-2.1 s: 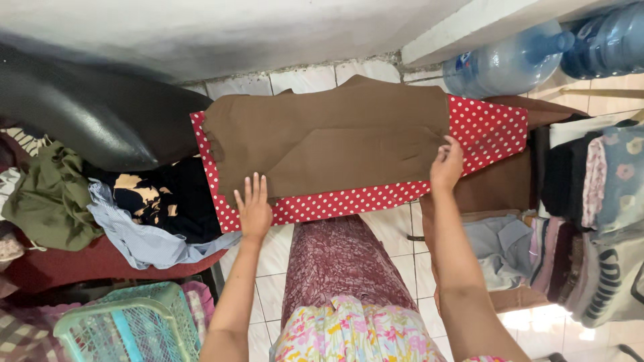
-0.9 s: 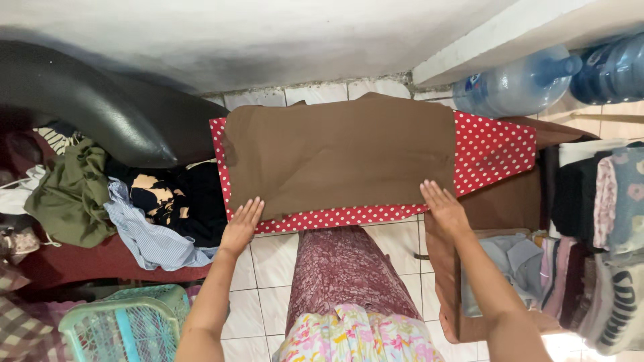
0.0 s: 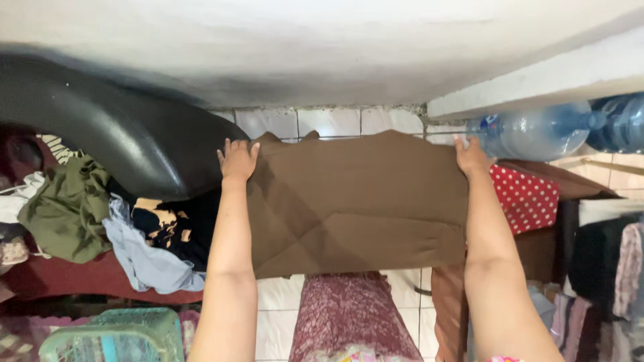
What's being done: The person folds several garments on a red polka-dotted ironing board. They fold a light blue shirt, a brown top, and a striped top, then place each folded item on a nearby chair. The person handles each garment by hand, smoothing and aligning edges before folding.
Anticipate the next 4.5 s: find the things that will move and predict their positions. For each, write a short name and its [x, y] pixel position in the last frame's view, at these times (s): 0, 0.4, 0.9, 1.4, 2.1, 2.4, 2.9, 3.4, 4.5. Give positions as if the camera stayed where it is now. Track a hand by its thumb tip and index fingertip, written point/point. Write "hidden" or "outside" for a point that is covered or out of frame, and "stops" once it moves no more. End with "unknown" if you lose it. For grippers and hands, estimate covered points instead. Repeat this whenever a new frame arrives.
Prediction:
brown long-sleeved top: [354, 204] [351, 200] [343, 222] [349, 226] [347, 226] [348, 228] [352, 225] [352, 224] [349, 218]
left hand: [258, 145]/[246, 140] [258, 137]/[254, 133] [235, 194]/[240, 189] [275, 175]/[287, 164] [252, 198]/[240, 192] [248, 197]/[234, 186] [282, 200]/[280, 181] [337, 217]/[333, 203] [277, 189]/[276, 183]
right hand: [455, 138]/[469, 138] [451, 136]/[465, 115] [465, 213]/[461, 205] [469, 198]/[463, 196] [454, 209]/[456, 197] [450, 210]/[463, 197] [416, 190]/[438, 171] [347, 224]/[363, 207] [461, 201]/[466, 199]

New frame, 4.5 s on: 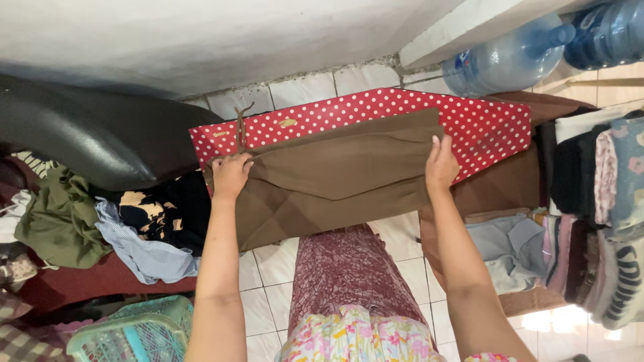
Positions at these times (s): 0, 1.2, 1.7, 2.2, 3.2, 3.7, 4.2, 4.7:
brown long-sleeved top: [327, 179] [319, 180] [296, 190] [285, 193] [256, 199] [249, 196] [246, 173] [312, 189]
left hand: [251, 163]/[249, 158] [354, 176]/[350, 160] [303, 175]/[302, 165] [299, 178]/[279, 167] [272, 202]/[263, 186] [213, 198]/[192, 190] [249, 209]/[265, 190] [260, 180]/[258, 172]
right hand: [435, 140]/[441, 137] [404, 164]/[419, 149] [309, 232]/[310, 197] [345, 189]/[346, 167] [280, 219]/[271, 195] [287, 197]/[292, 180] [278, 200]/[271, 179] [333, 230]/[310, 220]

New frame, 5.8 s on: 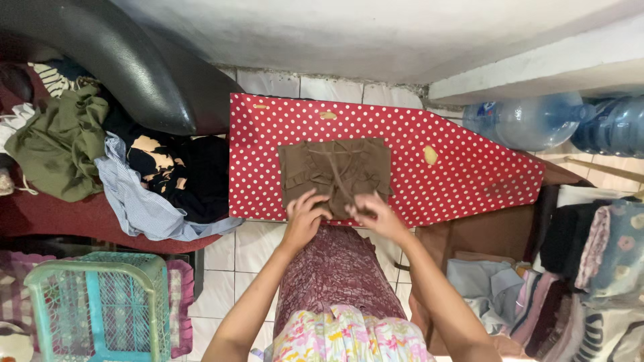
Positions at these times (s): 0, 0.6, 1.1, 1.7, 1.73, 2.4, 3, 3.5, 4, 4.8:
brown long-sleeved top: [335, 176] [335, 178] [335, 175] [339, 176] [337, 178] [384, 217] [465, 322] outside [475, 357] [492, 360]
left hand: [317, 217]/[327, 218] [295, 165]/[284, 164] [288, 162]/[278, 158] [287, 188]/[279, 186] [288, 186]/[280, 185] [319, 203]/[320, 186] [396, 258]/[400, 250] [444, 312]/[441, 304] [440, 308]/[430, 295] [429, 333]/[433, 325]
right hand: [357, 218]/[356, 215] [379, 157]/[389, 155] [385, 147]/[392, 144] [377, 178]/[391, 175] [376, 177]/[390, 175] [413, 240]/[428, 214] [446, 346]/[467, 341] outside outside outside

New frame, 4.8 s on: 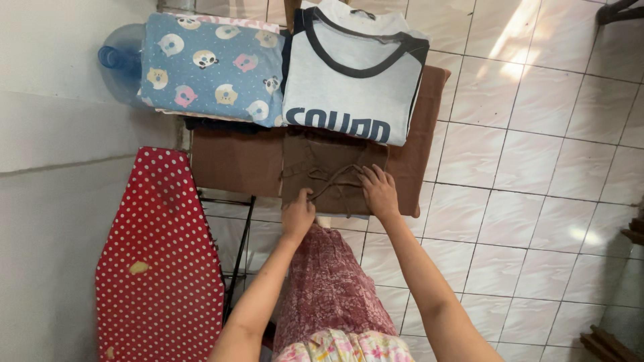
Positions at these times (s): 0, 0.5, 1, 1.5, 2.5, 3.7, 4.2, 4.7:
brown long-sleeved top: [333, 173] [326, 178] [327, 144] stops
left hand: [311, 203]/[308, 191] [296, 167]/[293, 169] [287, 189]/[277, 177] [223, 325]/[202, 327] outside outside outside outside
right hand: [364, 187]/[359, 172] [359, 199]/[358, 186] [340, 205]/[342, 184] [277, 261]/[256, 253] outside outside outside outside

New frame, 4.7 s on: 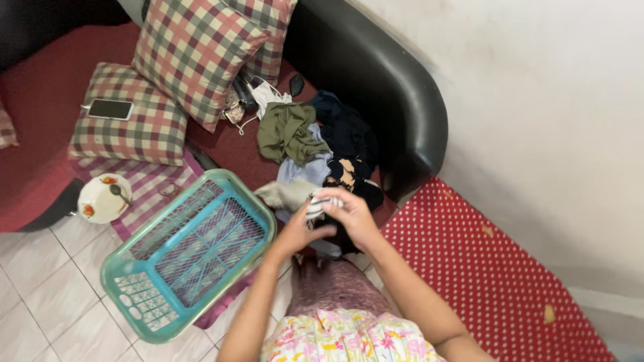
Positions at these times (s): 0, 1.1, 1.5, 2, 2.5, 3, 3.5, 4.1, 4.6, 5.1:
black and white striped top: [302, 199] [452, 198] [560, 253] [499, 232] [483, 265] [519, 272] [629, 233] [463, 253] [461, 249] [453, 251]
left hand: [324, 230]/[320, 201] [342, 174]/[343, 162] [515, 191]/[517, 184] [575, 227]/[547, 195] [463, 259]/[475, 251] [491, 196]/[506, 193] [538, 152]/[559, 154] [386, 232]/[395, 233] [400, 205]/[402, 195] [437, 185]/[429, 179]
right hand: [324, 206]/[319, 196] [635, 238]/outside outside [459, 263]/[466, 256] [497, 273]/[499, 269] [609, 347]/[618, 339] outside [492, 357]/[491, 348] [512, 330]/[517, 329] [528, 278]/[540, 285]

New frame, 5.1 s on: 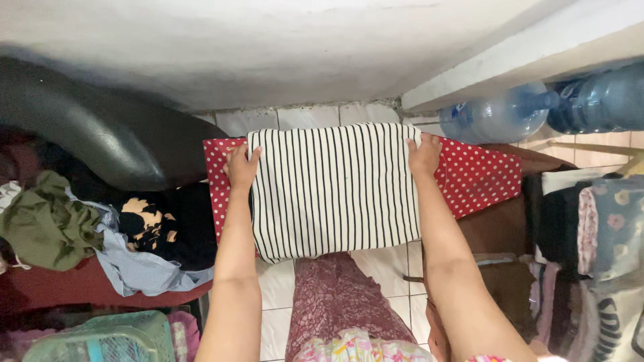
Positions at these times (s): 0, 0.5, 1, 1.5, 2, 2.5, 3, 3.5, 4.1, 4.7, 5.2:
black and white striped top: [334, 191] [328, 190] [329, 186] [325, 182] [324, 177] [322, 188] [331, 191] [327, 193] [325, 208] stops
left hand: [259, 150]/[249, 149] [232, 172]/[219, 170] [273, 252]/[261, 260] [245, 236]/[244, 230] [257, 230]/[256, 229] [236, 248]/[226, 247] [250, 146]/[230, 139] [245, 164]/[247, 150] [242, 179]/[235, 186] [258, 179]/[246, 163] [290, 201]/[298, 183]
right hand: [410, 139]/[424, 134] [417, 158]/[430, 152] [408, 223]/[418, 227] [429, 207]/[429, 202] [411, 210]/[417, 211] [411, 230]/[418, 231] [400, 129]/[417, 128] [420, 146]/[422, 130] [408, 158]/[416, 158] [406, 161]/[424, 161] [402, 171]/[422, 173]

